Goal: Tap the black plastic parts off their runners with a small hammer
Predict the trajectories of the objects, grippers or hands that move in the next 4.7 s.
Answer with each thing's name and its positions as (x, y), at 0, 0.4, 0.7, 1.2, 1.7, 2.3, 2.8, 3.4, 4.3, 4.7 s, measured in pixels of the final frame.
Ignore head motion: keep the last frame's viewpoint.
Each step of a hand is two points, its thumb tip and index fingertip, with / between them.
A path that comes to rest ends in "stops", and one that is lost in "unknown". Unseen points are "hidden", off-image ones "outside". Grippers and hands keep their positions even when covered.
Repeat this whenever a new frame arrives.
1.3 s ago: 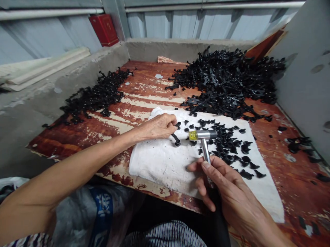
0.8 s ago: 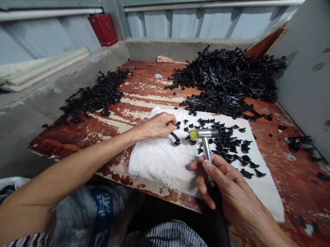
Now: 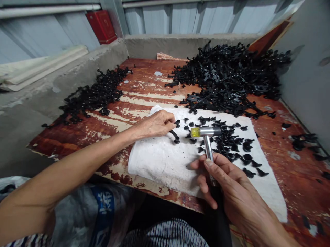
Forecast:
small hammer with yellow tip: (209, 154) (209, 154) (209, 153) (200, 122) (195, 123) (199, 119) (266, 132) (286, 140) (210, 155) (229, 172)
black plastic runner: hidden hidden hidden hidden hidden hidden hidden hidden (181, 152) (168, 137)
left hand: (173, 126)/(171, 130) (173, 126)/(172, 130) (173, 127)/(169, 132) (172, 127)/(166, 131) (172, 127)/(165, 131) (174, 129)/(167, 133) (156, 83)/(153, 82) (191, 97)/(196, 99) (200, 135)/(196, 140) (179, 127)/(175, 133)
right hand: (203, 159)/(199, 166) (201, 158)/(199, 166) (203, 158)/(201, 164) (202, 136)/(191, 114) (201, 133)/(191, 112) (198, 134)/(187, 119) (267, 133)/(255, 119) (287, 144)/(269, 143) (193, 157)/(196, 159) (220, 178)/(213, 182)

